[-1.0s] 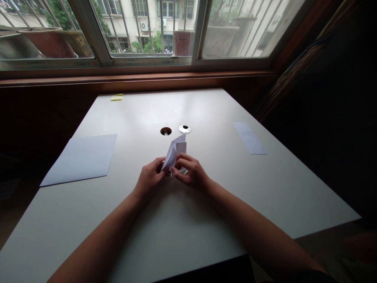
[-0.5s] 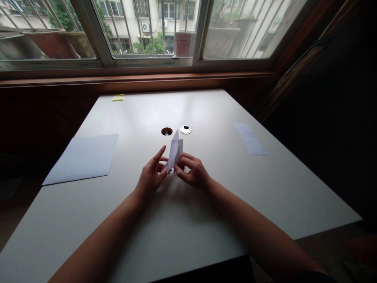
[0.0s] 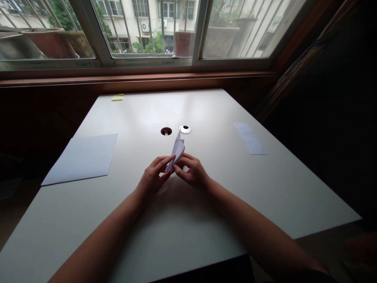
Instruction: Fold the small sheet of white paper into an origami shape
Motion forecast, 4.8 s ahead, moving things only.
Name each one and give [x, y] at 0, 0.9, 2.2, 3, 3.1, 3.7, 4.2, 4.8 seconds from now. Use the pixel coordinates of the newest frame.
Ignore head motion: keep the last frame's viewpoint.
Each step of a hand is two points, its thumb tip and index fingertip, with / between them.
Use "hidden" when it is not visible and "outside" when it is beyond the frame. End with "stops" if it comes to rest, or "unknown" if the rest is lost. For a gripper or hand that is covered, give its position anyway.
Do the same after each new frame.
small folded white origami paper: [177, 152] [176, 150] [184, 162] [173, 166] [173, 166] [168, 164] [166, 168] [166, 169]
left hand: [171, 170]/[175, 156] [169, 167]/[171, 156] [160, 162]/[161, 159] [158, 164]/[160, 161] [158, 163]/[161, 160] [158, 164]/[156, 161] [157, 166]/[163, 161] [164, 171]/[164, 152]
right hand: [175, 167]/[175, 169] [177, 165]/[179, 169] [199, 159]/[204, 164] [184, 166]/[182, 154] [183, 167]/[181, 155] [179, 168]/[180, 159] [177, 172]/[174, 166] [177, 176]/[171, 169]

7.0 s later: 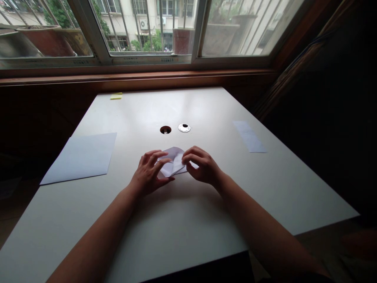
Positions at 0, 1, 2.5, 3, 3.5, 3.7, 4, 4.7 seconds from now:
small folded white origami paper: [174, 161] [183, 165] [186, 163] [185, 160] [178, 155] [177, 155] [176, 156] [173, 163]
left hand: [173, 178]/[172, 161] [172, 177]/[176, 171] [171, 175]/[177, 173] [173, 174]/[175, 174] [171, 173]/[172, 172] [172, 173]/[171, 173] [174, 177]/[174, 176] [158, 161]/[161, 149]
right hand: [189, 164]/[184, 166] [196, 158]/[193, 163] [199, 148]/[203, 162] [189, 158]/[191, 152] [185, 174]/[183, 155] [186, 167]/[186, 160] [184, 163]/[186, 160] [187, 164]/[184, 165]

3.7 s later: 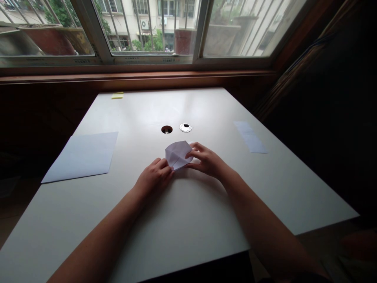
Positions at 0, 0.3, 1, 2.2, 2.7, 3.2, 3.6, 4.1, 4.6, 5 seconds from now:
small folded white origami paper: [178, 155] [177, 156] [174, 162] [179, 168] [176, 170] [177, 170] [176, 166] [176, 163] [176, 158] [181, 155]
left hand: [173, 173]/[172, 173] [175, 176]/[175, 175] [160, 160]/[162, 149] [169, 175]/[172, 165] [168, 175]/[168, 169] [172, 176]/[173, 161] [169, 168]/[165, 150] [168, 166]/[163, 166] [174, 172]/[169, 167] [169, 168]/[173, 163]
right hand: [187, 167]/[187, 160] [185, 163]/[187, 160] [188, 163]/[185, 164] [189, 166]/[185, 156] [184, 173]/[182, 166] [182, 174]/[177, 162] [178, 170]/[175, 152] [180, 168]/[176, 152] [178, 165]/[177, 153] [181, 162]/[181, 152]

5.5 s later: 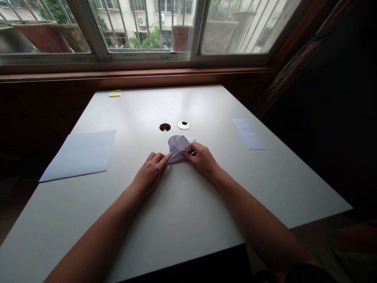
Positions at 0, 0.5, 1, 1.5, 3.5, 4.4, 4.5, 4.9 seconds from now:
small folded white origami paper: [179, 149] [178, 148] [176, 146] [175, 146] [187, 169] [192, 165] stops
left hand: [164, 164]/[174, 154] [166, 167]/[176, 160] [168, 167]/[175, 161] [168, 167]/[176, 161] [167, 167]/[174, 168] [173, 176]/[177, 173] stops
right hand: [184, 154]/[187, 153] [182, 153]/[185, 153] [187, 152]/[187, 153] [185, 151]/[186, 145] unknown

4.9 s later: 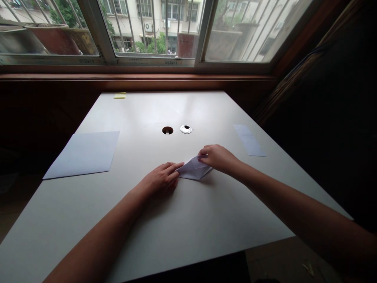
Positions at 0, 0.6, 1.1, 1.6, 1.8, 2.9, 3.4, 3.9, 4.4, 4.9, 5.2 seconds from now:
small folded white origami paper: [194, 168] [195, 168] [193, 169] [193, 167] [196, 168] [199, 161] [197, 162] [196, 164] stops
left hand: [176, 180]/[179, 178] [176, 179]/[182, 177] [180, 183]/[180, 181] [180, 183]/[181, 180] [181, 183]/[182, 180] [178, 180]/[189, 173] [177, 183]/[190, 182] [179, 189]/[195, 186] [182, 194]/[196, 191] stops
right hand: [201, 159]/[200, 161] [205, 158]/[202, 160] [198, 157]/[195, 158] [204, 146]/[201, 137] [215, 153]/[206, 142] [201, 169]/[201, 158] [200, 168]/[198, 159] [200, 167]/[198, 157] [196, 167]/[196, 164] [196, 160]/[197, 160] [197, 158]/[198, 153]

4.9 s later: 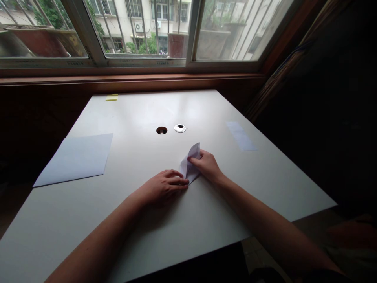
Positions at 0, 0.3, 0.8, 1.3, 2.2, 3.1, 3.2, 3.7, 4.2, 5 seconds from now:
small folded white origami paper: [191, 164] [190, 164] [189, 164] [186, 163] [183, 167] [182, 166] [180, 164] [172, 158] stops
left hand: [178, 192]/[192, 188] [178, 192]/[192, 188] [180, 193]/[191, 189] [180, 195]/[190, 190] [171, 171]/[175, 166] [174, 176]/[174, 174] [174, 174]/[172, 173] [169, 169]/[167, 169] stops
right hand: [191, 158]/[191, 158] [192, 156]/[192, 151] [191, 151]/[197, 137] [183, 160]/[192, 140] [179, 176]/[185, 147] [184, 179]/[188, 160] [183, 177]/[187, 158] [178, 168]/[179, 157] [179, 173]/[176, 157] [180, 172]/[176, 168]

